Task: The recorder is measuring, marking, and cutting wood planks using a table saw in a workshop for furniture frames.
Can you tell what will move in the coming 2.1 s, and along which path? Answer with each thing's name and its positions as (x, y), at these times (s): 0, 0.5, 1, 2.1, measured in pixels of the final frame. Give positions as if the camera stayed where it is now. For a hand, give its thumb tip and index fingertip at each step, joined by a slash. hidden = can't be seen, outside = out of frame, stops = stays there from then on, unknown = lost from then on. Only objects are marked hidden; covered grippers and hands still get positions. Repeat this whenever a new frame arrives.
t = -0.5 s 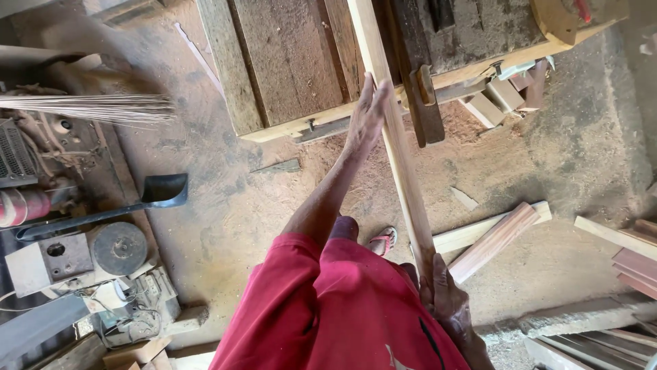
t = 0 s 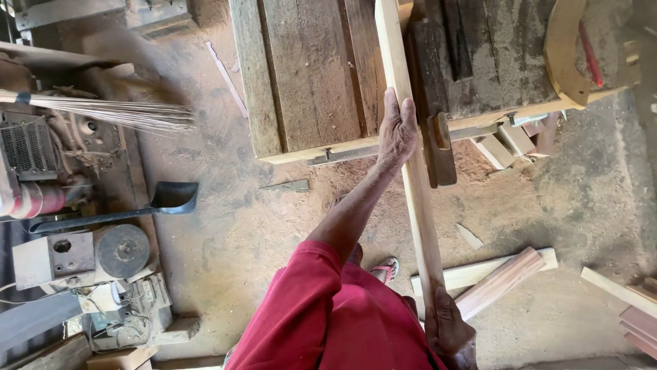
long pale wooden plank: (415, 173) (415, 165) (413, 159) (409, 138)
left hand: (408, 101)/(387, 87) (409, 90)/(387, 77) (408, 86)/(386, 74) (407, 66)/(385, 55)
right hand: (432, 308)/(443, 291) (436, 301)/(441, 281) (437, 296)/(439, 278) (425, 266)/(432, 242)

